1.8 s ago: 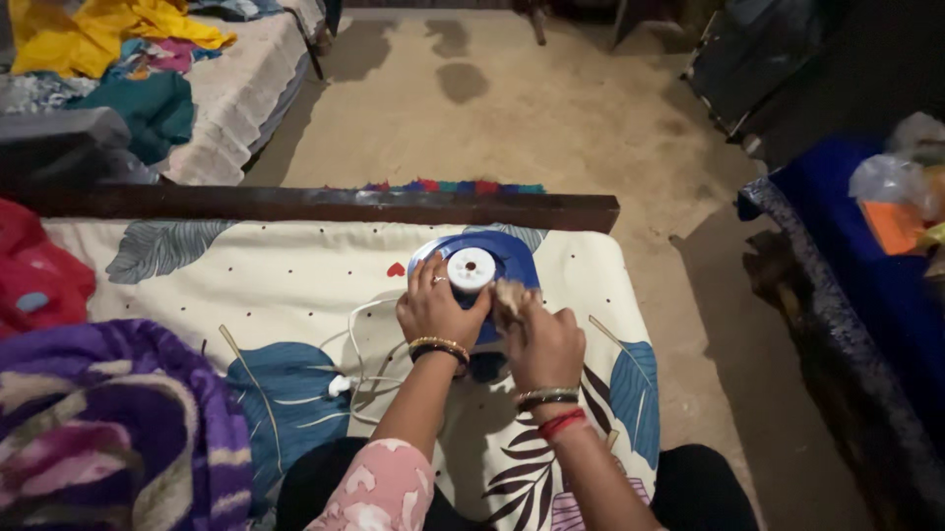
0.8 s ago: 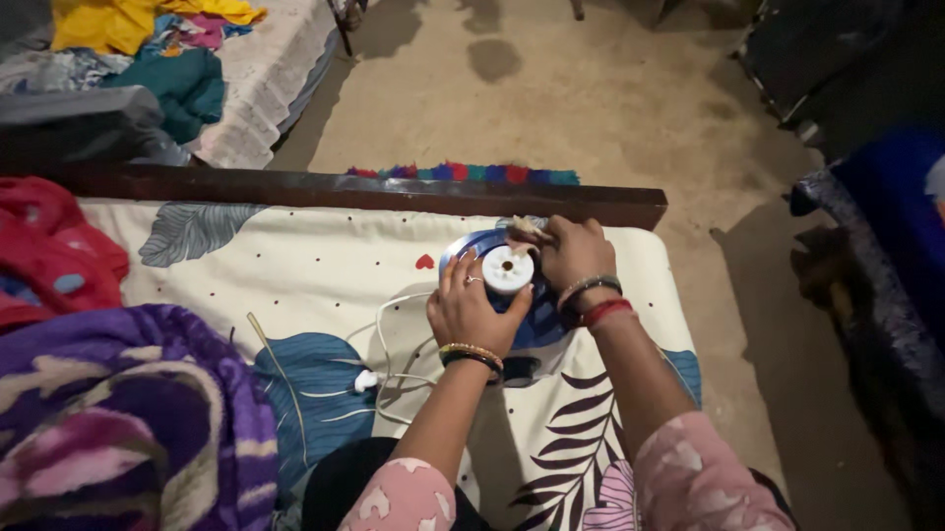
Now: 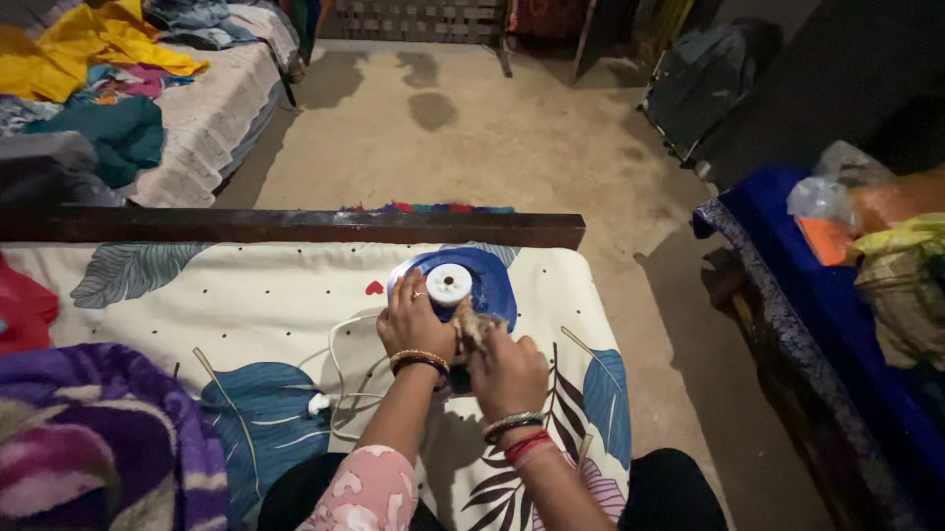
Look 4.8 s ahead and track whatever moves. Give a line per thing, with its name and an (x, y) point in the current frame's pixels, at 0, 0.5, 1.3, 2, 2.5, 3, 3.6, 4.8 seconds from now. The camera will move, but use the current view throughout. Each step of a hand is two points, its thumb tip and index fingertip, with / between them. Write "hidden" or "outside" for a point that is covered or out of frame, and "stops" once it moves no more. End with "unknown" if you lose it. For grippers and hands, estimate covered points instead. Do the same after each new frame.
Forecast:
small beige cleaning rag: (472, 327) (489, 286) (483, 263) (488, 289) (461, 250) (485, 268) (474, 330) (472, 252)
right hand: (477, 351)/(485, 333) (504, 299)/(514, 284) (490, 276)/(501, 267) (502, 302)/(508, 294) (475, 258)/(482, 249) (494, 283)/(504, 270) (473, 350)/(486, 339) (481, 259)/(490, 249)

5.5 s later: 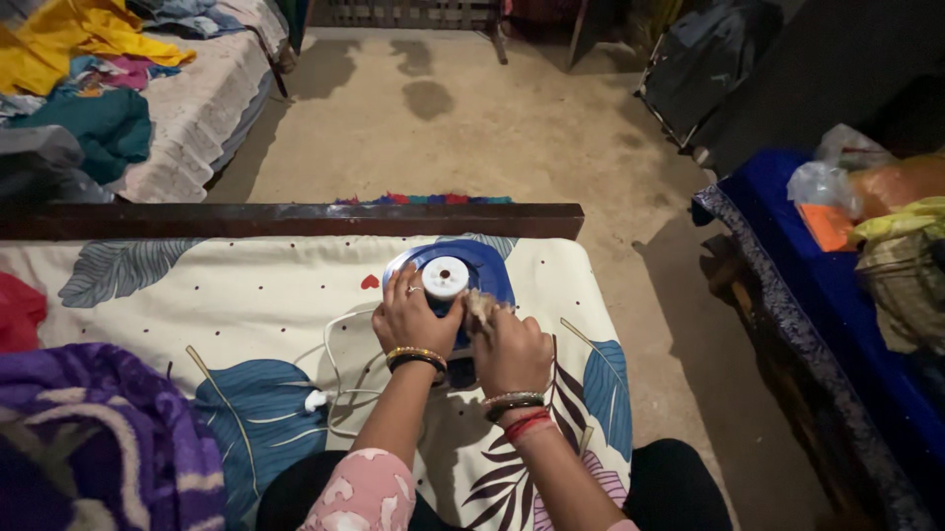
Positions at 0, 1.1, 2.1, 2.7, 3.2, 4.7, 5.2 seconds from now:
small beige cleaning rag: (480, 308) (465, 243) (478, 318) (469, 245) (471, 248) (476, 249) (489, 261)
right hand: (478, 328)/(490, 321) (473, 253)/(483, 244) (481, 337)/(492, 319) (476, 256)/(488, 246) (481, 259)/(494, 247) (486, 254)/(494, 246) (496, 276)/(506, 265)

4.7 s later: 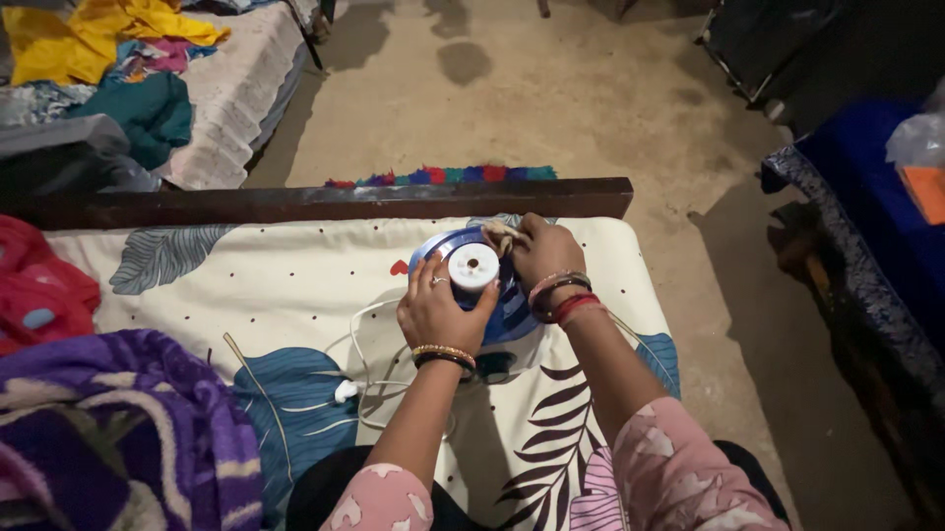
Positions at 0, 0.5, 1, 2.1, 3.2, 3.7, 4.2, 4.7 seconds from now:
small beige cleaning rag: (502, 235) (517, 248) (517, 277) (517, 248) (519, 242) (516, 234) (518, 293) (516, 240)
right hand: (513, 241)/(522, 232) (524, 265)/(536, 252) (524, 296)/(536, 286) (525, 267)/(536, 254) (527, 259)/(541, 250) (522, 250)/(534, 241) (525, 315)/(535, 294) (526, 255)/(534, 245)

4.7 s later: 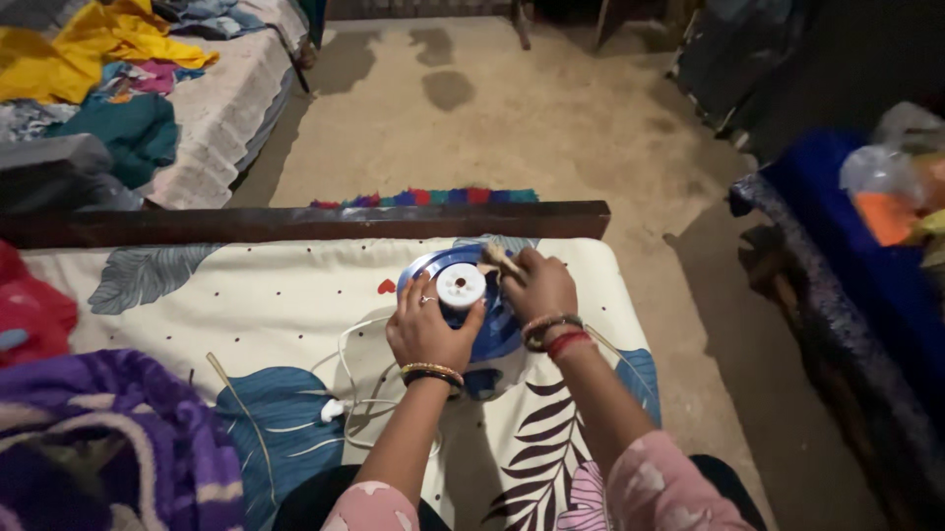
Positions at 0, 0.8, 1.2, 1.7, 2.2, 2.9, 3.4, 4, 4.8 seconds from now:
small beige cleaning rag: (499, 261) (506, 276) (504, 299) (503, 276) (493, 241) (531, 287) (493, 279) (467, 236) (484, 310)
right hand: (508, 276)/(517, 266) (510, 294)/(523, 279) (499, 329)/(524, 290) (510, 293)/(515, 267) (506, 254)/(512, 242) (541, 302)/(553, 294) (507, 282)/(512, 261) (472, 243)/(473, 235) (497, 323)/(495, 297)

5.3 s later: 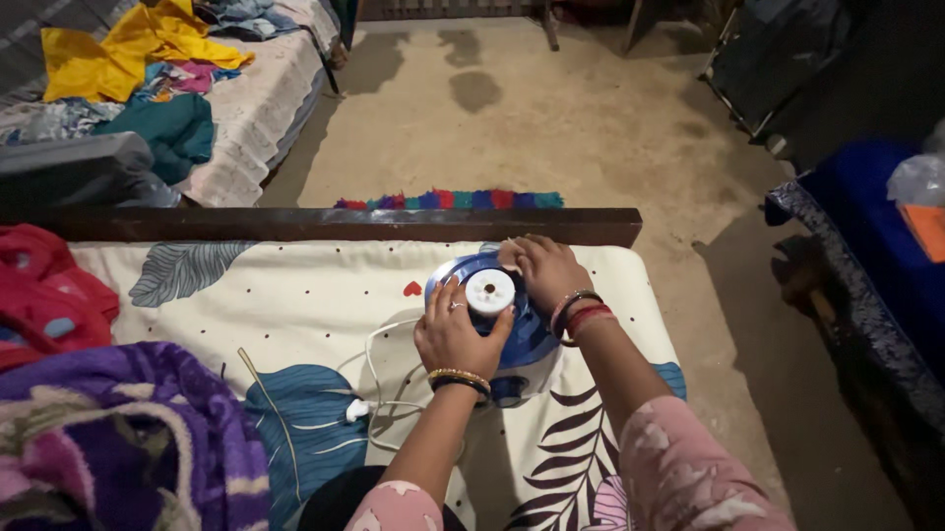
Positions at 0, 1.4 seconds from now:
small beige cleaning rag: (509, 255) (423, 338)
left hand: (509, 314)/(462, 283) (439, 365)/(439, 348)
right hand: (523, 259)/(520, 241) (439, 348)/(423, 336)

